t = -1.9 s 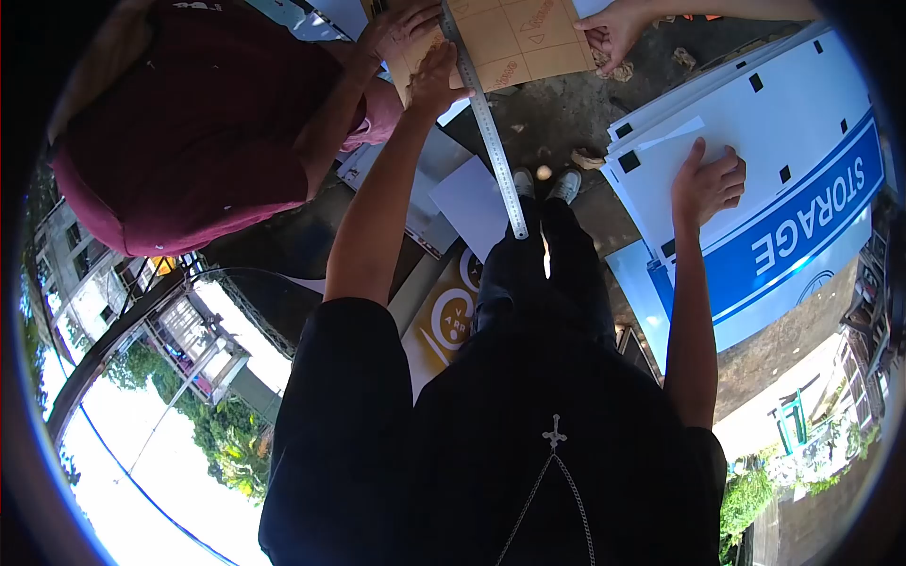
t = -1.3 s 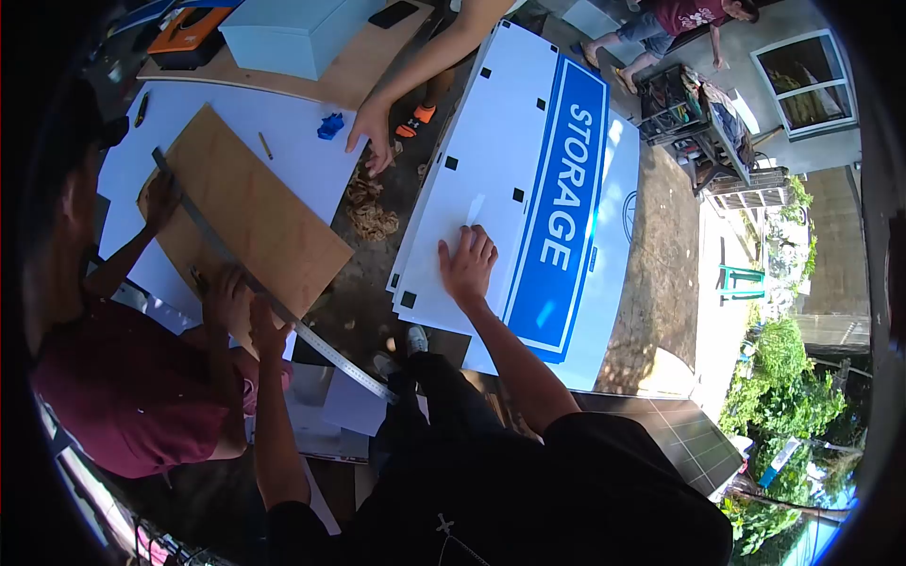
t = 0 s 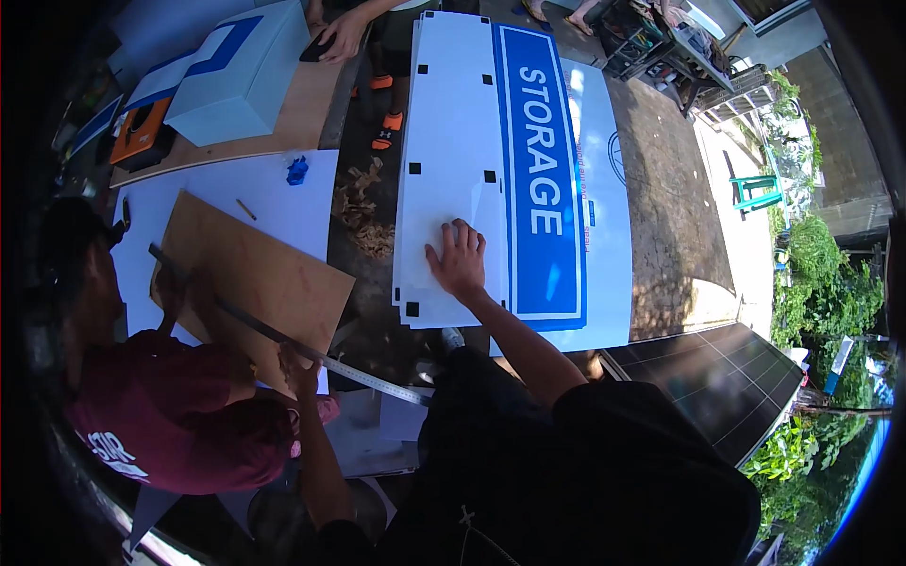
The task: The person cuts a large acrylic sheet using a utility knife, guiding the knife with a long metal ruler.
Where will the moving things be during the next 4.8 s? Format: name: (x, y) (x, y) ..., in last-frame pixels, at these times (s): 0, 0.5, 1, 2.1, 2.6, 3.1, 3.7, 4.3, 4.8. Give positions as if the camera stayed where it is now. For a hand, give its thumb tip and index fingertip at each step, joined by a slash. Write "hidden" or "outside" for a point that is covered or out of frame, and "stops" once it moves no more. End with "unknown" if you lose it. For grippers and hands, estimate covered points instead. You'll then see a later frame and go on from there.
long metal ruler: (272, 334) (277, 335) hidden (307, 351) (311, 352) (310, 352) (310, 351) (298, 347) (290, 341)

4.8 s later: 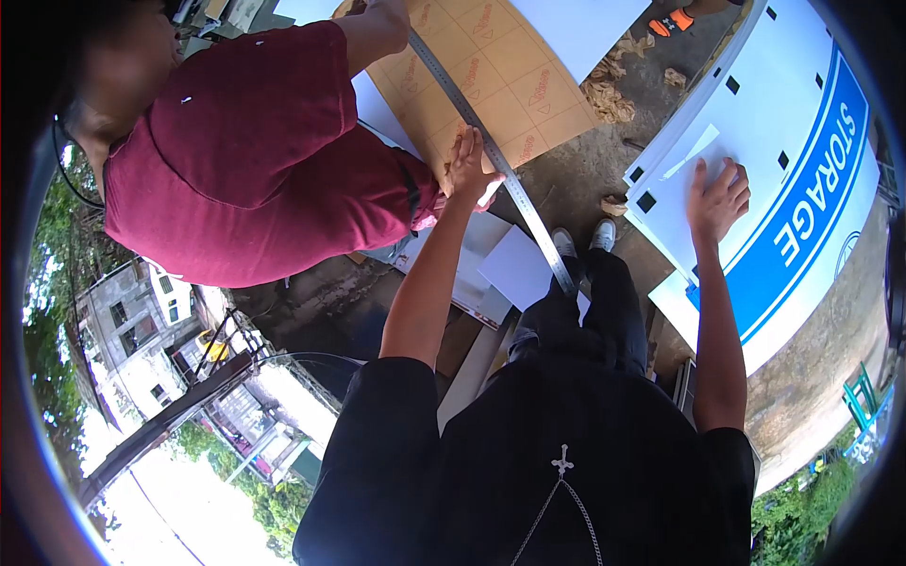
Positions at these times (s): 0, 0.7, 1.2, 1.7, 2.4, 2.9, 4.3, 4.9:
long metal ruler: (480, 132) (480, 132) (481, 134) (482, 134) (489, 144) (501, 162) (467, 110) (481, 134)
left hand: (500, 180)/(477, 129) (501, 180)/(477, 128) (501, 179)/(477, 129) (501, 180)/(476, 129) (501, 180)/(475, 131) (508, 181)/(475, 133) (489, 147)/(487, 137) (495, 166)/(475, 132)

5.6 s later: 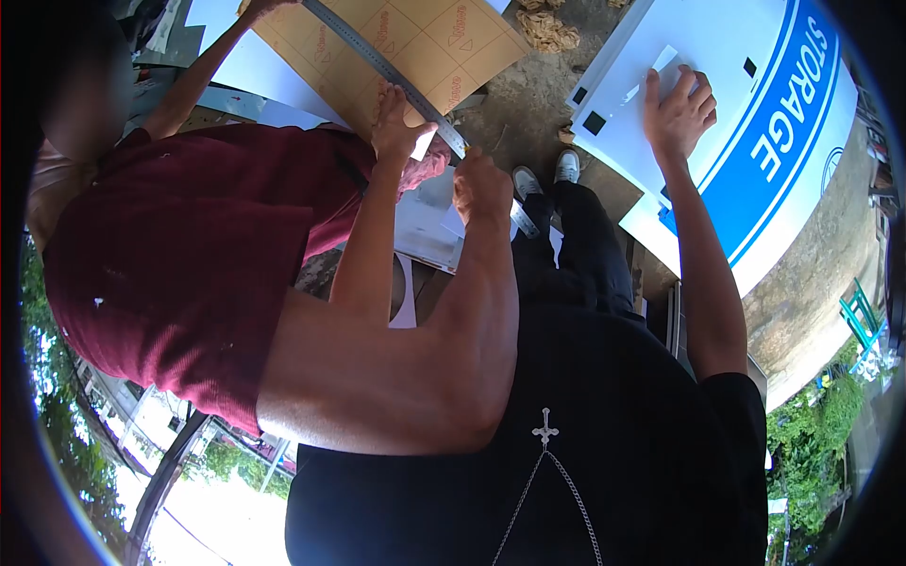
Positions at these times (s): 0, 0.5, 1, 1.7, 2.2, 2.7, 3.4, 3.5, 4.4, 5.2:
long metal ruler: (411, 93) (409, 92) (404, 87) (405, 88) (405, 88) (406, 88) (404, 86) (404, 85) (406, 86) (410, 75)

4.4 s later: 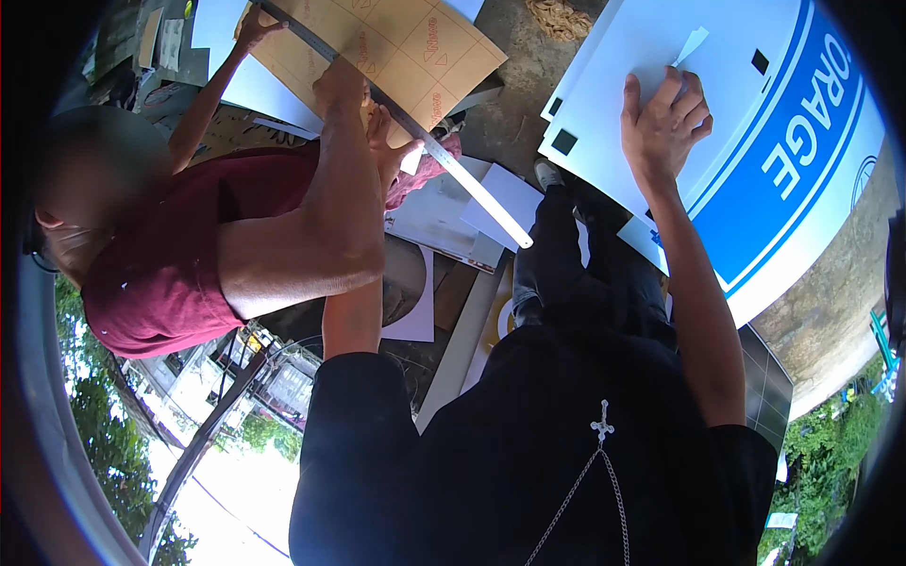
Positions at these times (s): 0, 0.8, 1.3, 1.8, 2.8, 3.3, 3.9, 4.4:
left hand: (415, 136)/(383, 105) (412, 101)/(404, 121) (429, 134)/(401, 121) (426, 142)/(389, 109) unknown

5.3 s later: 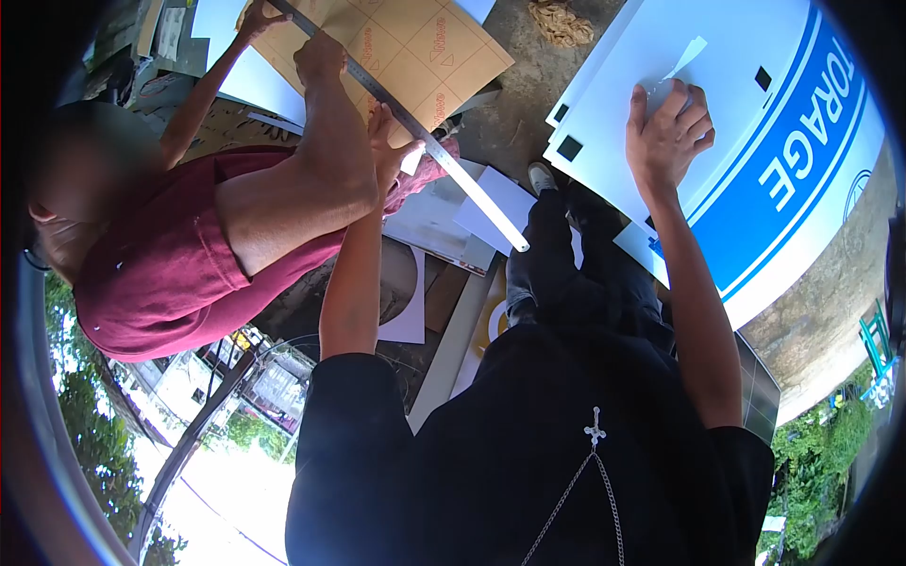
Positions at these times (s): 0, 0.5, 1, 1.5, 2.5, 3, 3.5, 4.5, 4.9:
long metal ruler: (391, 103) (397, 110) (389, 99) (391, 105) (407, 116) (390, 103) stops
left hand: (423, 146)/(383, 107) (407, 129)/(383, 99) (411, 100)/(409, 117) (411, 128)/(399, 123) (415, 60)/(407, 34) (422, 144)/(385, 103) stops

